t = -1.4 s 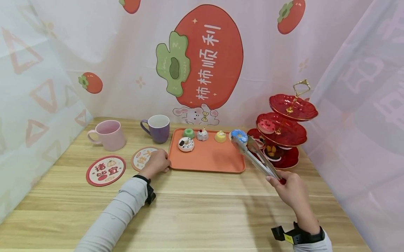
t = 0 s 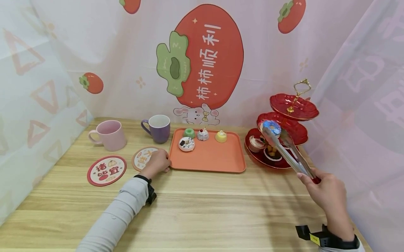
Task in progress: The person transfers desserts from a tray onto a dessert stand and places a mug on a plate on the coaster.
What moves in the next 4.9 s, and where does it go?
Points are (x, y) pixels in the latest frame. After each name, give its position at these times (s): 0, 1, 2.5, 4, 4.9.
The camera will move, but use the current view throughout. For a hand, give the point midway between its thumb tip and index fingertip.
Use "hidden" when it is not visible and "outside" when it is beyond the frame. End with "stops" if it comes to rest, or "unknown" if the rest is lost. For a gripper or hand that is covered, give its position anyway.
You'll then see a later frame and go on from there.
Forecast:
metal tongs with red handle: (295, 158) (313, 156) (318, 149) (317, 151) (298, 155)
blue frosted donut: (271, 128) (290, 129) stops
right hand: (303, 173) (319, 171) (321, 164) (321, 168) (306, 173)

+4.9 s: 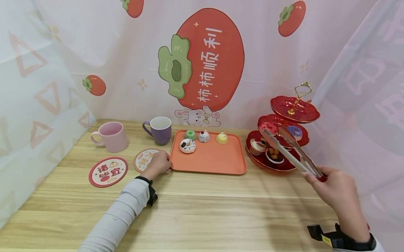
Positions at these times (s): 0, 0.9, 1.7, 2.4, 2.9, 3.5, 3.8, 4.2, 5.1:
metal tongs with red handle: (299, 157) (262, 163) (236, 165) (214, 161) (207, 159) (207, 159) (207, 159) (213, 162) (245, 166)
white donut with chocolate drizzle: (187, 146) (187, 146) (187, 146) (187, 146) (187, 146) (188, 145) (189, 145) (193, 148) (220, 147)
right hand: (307, 174) (269, 176) (241, 177) (219, 170) (211, 168) (210, 168) (211, 169) (218, 172) (249, 176)

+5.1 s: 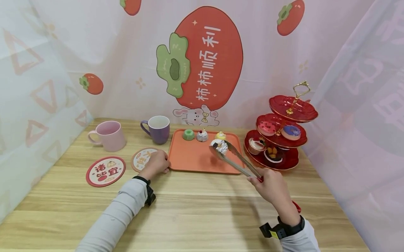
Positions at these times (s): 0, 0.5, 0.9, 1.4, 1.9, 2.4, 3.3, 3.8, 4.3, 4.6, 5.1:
metal tongs with red handle: (243, 165) (263, 161) (281, 156) (297, 156) (308, 155) (312, 154) (311, 154) (313, 152) (312, 151) (311, 149) (302, 148)
white donut with chocolate drizzle: (218, 146) (239, 139) (257, 133) (273, 132) (283, 132) (286, 135) (283, 136) (282, 137) stops
right hand: (247, 176) (269, 172) (287, 170) (303, 170) (313, 170) (318, 168) (317, 168) (319, 166) (321, 164) (318, 162) (310, 162)

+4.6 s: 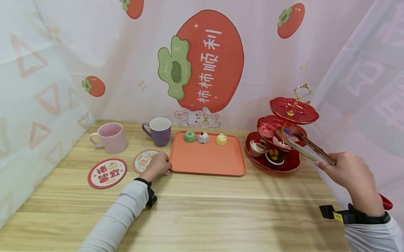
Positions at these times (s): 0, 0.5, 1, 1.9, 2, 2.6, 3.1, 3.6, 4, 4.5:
metal tongs with red handle: (312, 150) (303, 149) (277, 152) (250, 156) (248, 157) (240, 155) stops
right hand: (319, 164) (311, 163) (285, 164) (256, 169) (255, 170) (248, 168) (244, 165) stops

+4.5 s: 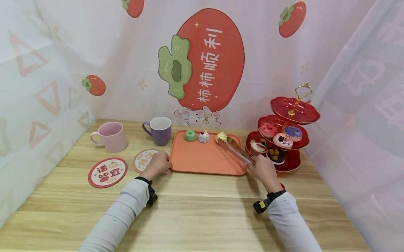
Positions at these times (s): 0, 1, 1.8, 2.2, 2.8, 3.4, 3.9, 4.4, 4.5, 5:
metal tongs with red handle: (240, 153) (250, 150) (269, 142) (283, 135) (308, 125) (311, 123) (312, 123) (311, 122) (311, 122) (309, 118)
small yellow cake: (222, 138) (225, 132) (242, 118) (256, 109) (282, 98) (282, 100) (282, 103) (282, 106) stops
right hand: (245, 165) (258, 164) (279, 156) (294, 152) (321, 144) (321, 139) (321, 138) (320, 138) (321, 139) (319, 135)

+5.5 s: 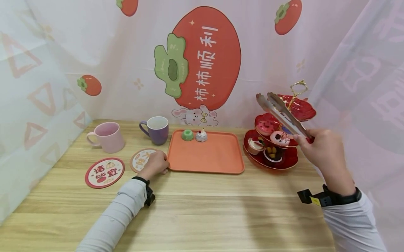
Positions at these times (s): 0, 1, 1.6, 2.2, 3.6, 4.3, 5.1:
metal tongs with red handle: (288, 120) (253, 142) (238, 150) (226, 152) (219, 148) (220, 148) (228, 151)
right hand: (297, 137) (260, 154) (244, 163) (233, 166) (224, 160) (224, 161) (234, 164)

